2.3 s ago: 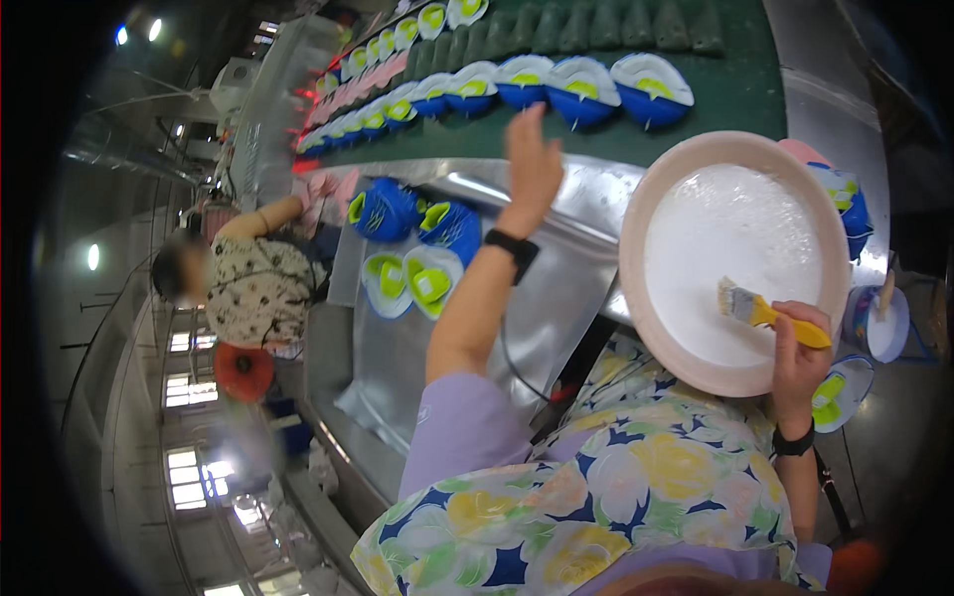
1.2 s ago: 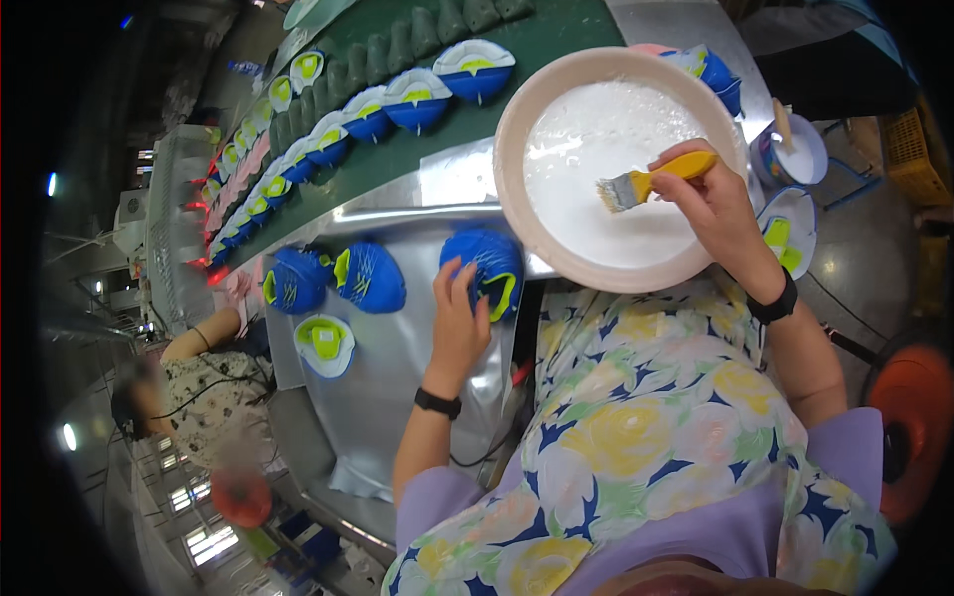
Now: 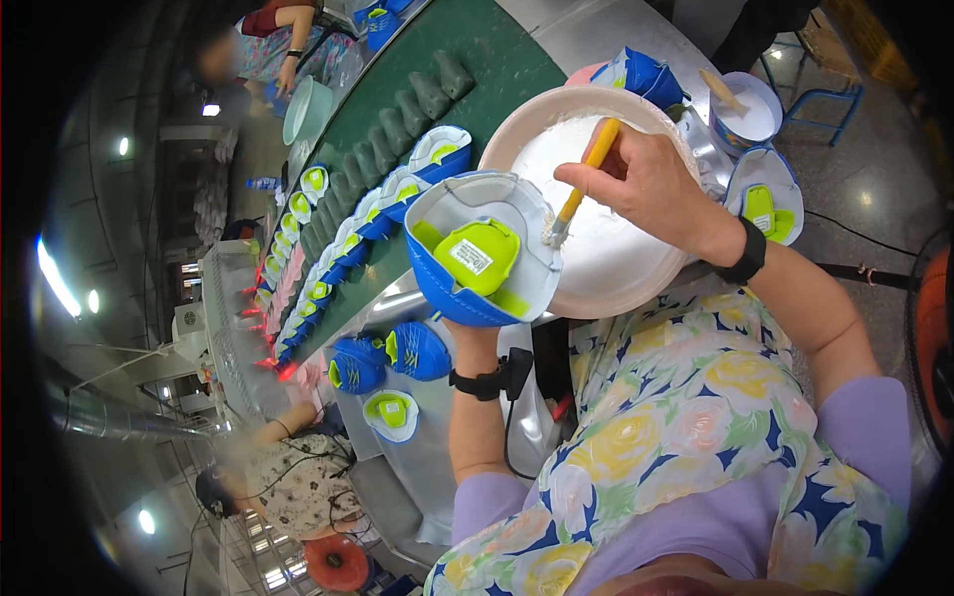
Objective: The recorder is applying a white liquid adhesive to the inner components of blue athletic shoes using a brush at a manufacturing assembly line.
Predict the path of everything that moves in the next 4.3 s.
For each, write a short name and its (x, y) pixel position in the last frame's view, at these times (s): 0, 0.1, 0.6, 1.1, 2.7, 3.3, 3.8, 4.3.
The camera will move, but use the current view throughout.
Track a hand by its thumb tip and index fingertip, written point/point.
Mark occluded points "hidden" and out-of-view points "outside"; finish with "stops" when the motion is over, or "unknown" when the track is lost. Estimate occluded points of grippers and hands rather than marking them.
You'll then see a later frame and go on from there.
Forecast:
yellow-handled glue brush: (583, 182) (583, 194) (591, 199) (534, 240) (635, 170) (645, 200) (636, 197) (616, 245)
blue shoe upper with lime tongue: (481, 249) (480, 247) (479, 254) (540, 284) (444, 197) (469, 140) stops
blue shoe upper with lime tongue: (417, 350) (417, 350) (417, 350) (417, 350) (417, 350) (417, 350) (488, 361) (490, 352)
left hand: (447, 275)/(450, 236) (442, 281)/(448, 241) (447, 269)/(432, 244) (527, 271)/(566, 274) (436, 230)/(431, 219) (442, 197)/(423, 188) (452, 344)/(456, 341) (466, 350)/(456, 345)
right hand: (562, 178)/(592, 167) (567, 183)/(594, 177) (588, 194)/(595, 181) (535, 266)/(535, 239) (637, 188)/(636, 168) (653, 202)/(650, 188) (641, 195)/(640, 186) (617, 257)/(612, 239)

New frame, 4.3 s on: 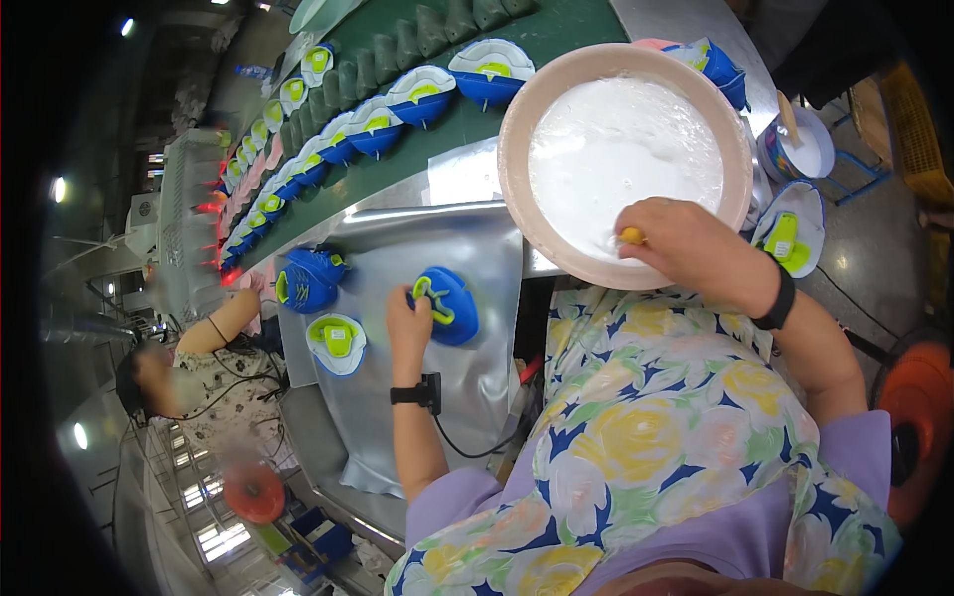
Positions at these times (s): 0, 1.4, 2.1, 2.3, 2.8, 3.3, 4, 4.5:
yellow-handled glue brush: (629, 237) (635, 167) (663, 156) (681, 182) (656, 141) (670, 166) (719, 146) (698, 204)
blue shoe upper with lime tongue: (444, 305) (487, 186) (518, 207) (548, 245) (549, 229) (559, 217) (478, 116) (471, 66)
left hand: (418, 297)/(408, 289) (487, 196)/(451, 160) (467, 177)/(433, 147) (507, 188)/(474, 155) (528, 181)/(517, 149) (518, 191)/(524, 158) (471, 134)/(464, 126) (508, 95)/(489, 82)
right hand: (627, 251)/(627, 229) (641, 141)/(644, 160) (664, 162)/(671, 145) (665, 208)/(674, 172) (642, 149)/(653, 128) (668, 186)/(674, 165) (718, 141)/(727, 137) (697, 207)/(699, 203)

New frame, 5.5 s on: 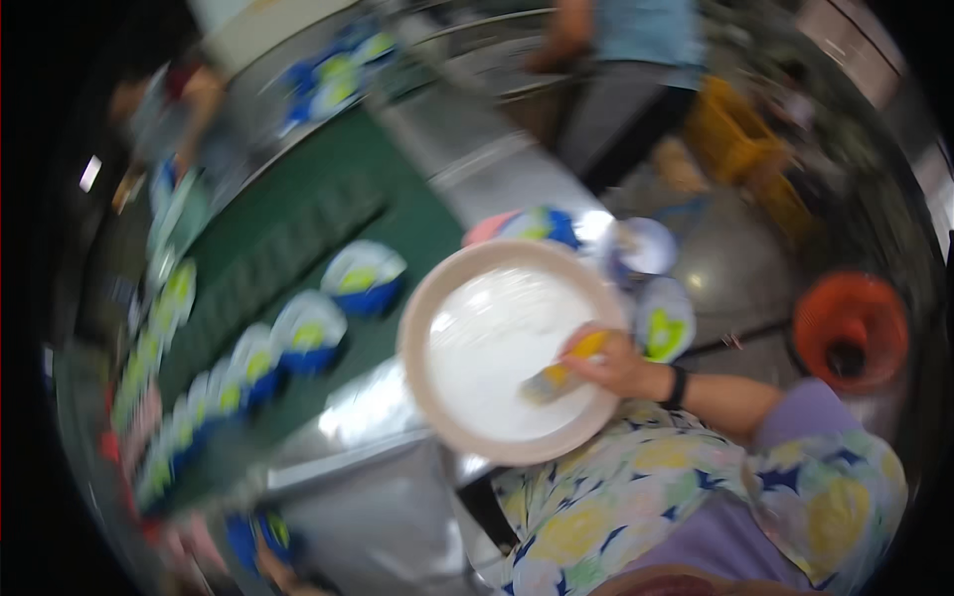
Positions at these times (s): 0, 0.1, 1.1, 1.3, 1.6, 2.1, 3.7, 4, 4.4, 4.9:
yellow-handled glue brush: (566, 367) (540, 388) (539, 407) (553, 399) (549, 393) (546, 403) (533, 369) (533, 353) (520, 383) (531, 404)
blue shoe upper with lime tongue: outside outside outside outside outside outside (396, 496) (395, 452) (372, 438) (377, 451)
blue shoe upper with lime tongue: (261, 539) (267, 529) (338, 432) stops
left hand: (352, 486)/(352, 488) (300, 569)/(310, 583) (316, 434)/(299, 436) (302, 490)/(279, 478) outside outside (331, 481)/(327, 440) (358, 459)/(340, 414) (336, 466)/(315, 430) (354, 462)/(315, 435)
right hand: (580, 360)/(581, 354) (544, 384)/(548, 374) (535, 411)/(538, 399) (557, 390)/(556, 386) (565, 381)/(558, 370) (544, 407)/(546, 392) (537, 384)/(527, 352) (524, 375)/(525, 336) (517, 370)/(522, 366) (529, 407)/(529, 383)

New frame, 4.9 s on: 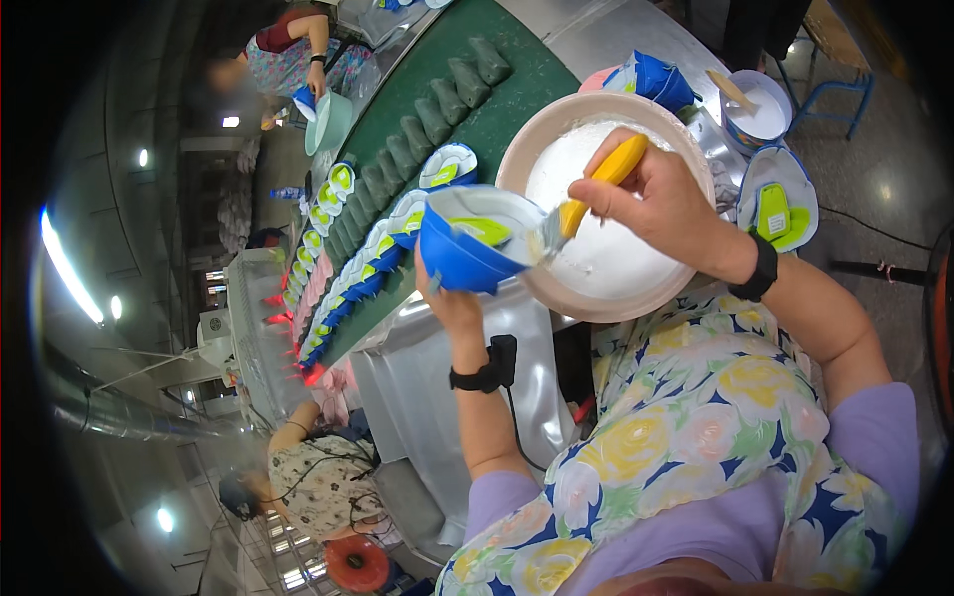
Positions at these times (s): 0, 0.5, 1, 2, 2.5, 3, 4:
yellow-handled glue brush: (587, 198) (547, 199) (587, 180) (641, 185) (656, 216) (639, 217) (625, 111)
blue shoe upper with lime tongue: (481, 238) (539, 275) (551, 262) (453, 204) (474, 161) stops
blue shoe upper with lime tongue: (477, 236) (477, 236) (477, 236) (477, 236) (477, 236) (491, 234) (544, 217)
left hand: (467, 250)/(442, 229) (508, 261)/(542, 242) (491, 248)/(512, 218) (449, 227)/(446, 215) (457, 209)/(446, 189) (498, 242)/(498, 226) (483, 228)/(481, 204)
right hand: (577, 195)/(594, 182) (550, 233)/(547, 202) (583, 205)/(586, 185) (634, 181)/(651, 174) (660, 219)/(665, 204) (639, 217)/(644, 200) (612, 123)/(628, 98)

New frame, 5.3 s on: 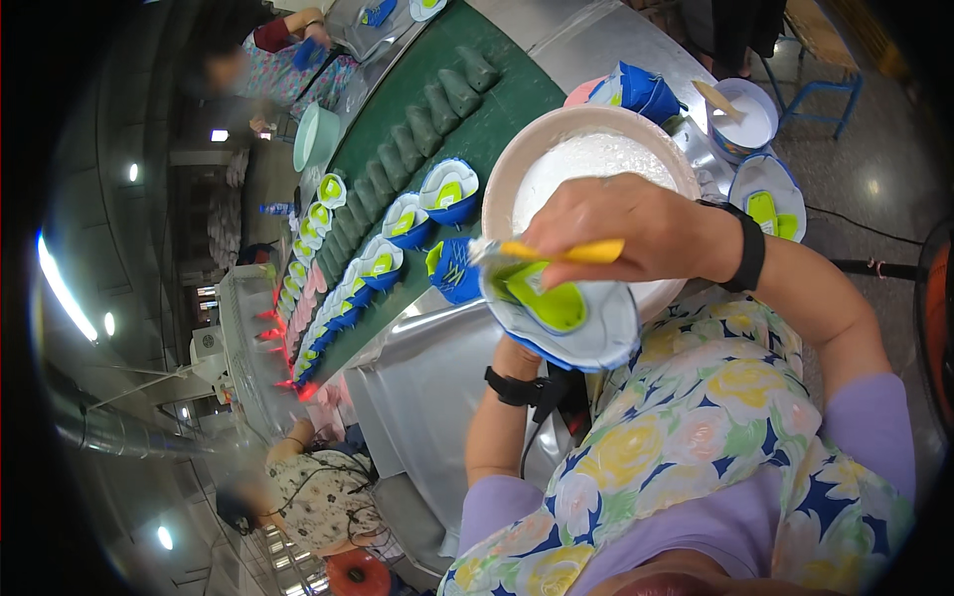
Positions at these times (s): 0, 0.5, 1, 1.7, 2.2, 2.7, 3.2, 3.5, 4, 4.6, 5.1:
yellow-handled glue brush: (546, 252) (617, 202) (613, 193) (643, 218) (639, 214) (637, 204) (627, 195) (587, 252) (575, 163) (605, 178) (606, 197)
blue shoe upper with lime tongue: (453, 270) (453, 270) (453, 270) (453, 270) (476, 266) (482, 250) (418, 263) (439, 258) (523, 260) (508, 236) (508, 227)
right hand: (562, 284)/(545, 245) (603, 210)/(609, 185) (610, 219)/(613, 194) (646, 219)/(648, 203) (644, 209)/(648, 196) (641, 205)/(647, 189) (625, 194)/(635, 179) (590, 272)/(588, 248) (579, 182)/(578, 147) (590, 160)/(615, 159) (592, 190)/(614, 185)

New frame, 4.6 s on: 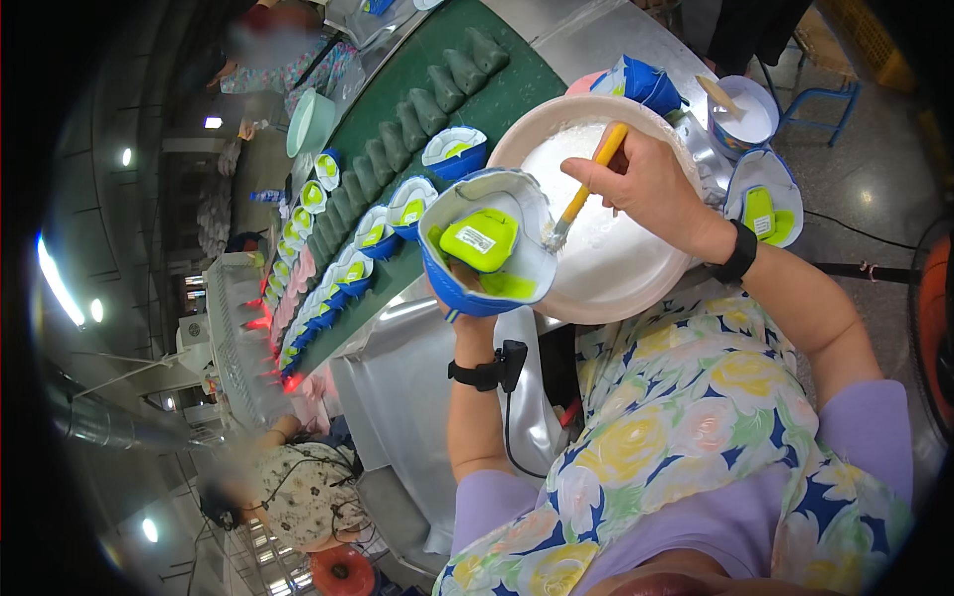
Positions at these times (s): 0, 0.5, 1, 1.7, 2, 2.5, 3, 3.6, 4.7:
yellow-handled glue brush: (584, 186) (584, 207) (540, 244) (562, 171) (625, 176) (643, 211) (638, 204) (636, 204) (629, 212)
blue shoe upper with lime tongue: (486, 241) (486, 231) (553, 298) (530, 253) (485, 249) (460, 149) (470, 142) stops
left hand: (445, 257)/(443, 226) (465, 242)/(434, 218) (508, 249)/(529, 224) (472, 244)/(492, 216) (429, 246)/(436, 218) (450, 161)/(444, 150) (458, 184)/(447, 177) (446, 191)/(437, 190) (516, 279)/(511, 266)
right hand: (569, 168)/(596, 166) (569, 199)/(593, 194) (544, 273)/(544, 242) (565, 194)/(573, 166) (619, 178)/(627, 163) (646, 204)/(647, 201) (636, 211)/(638, 205) (649, 206)/(646, 197) (636, 221)/(635, 209)

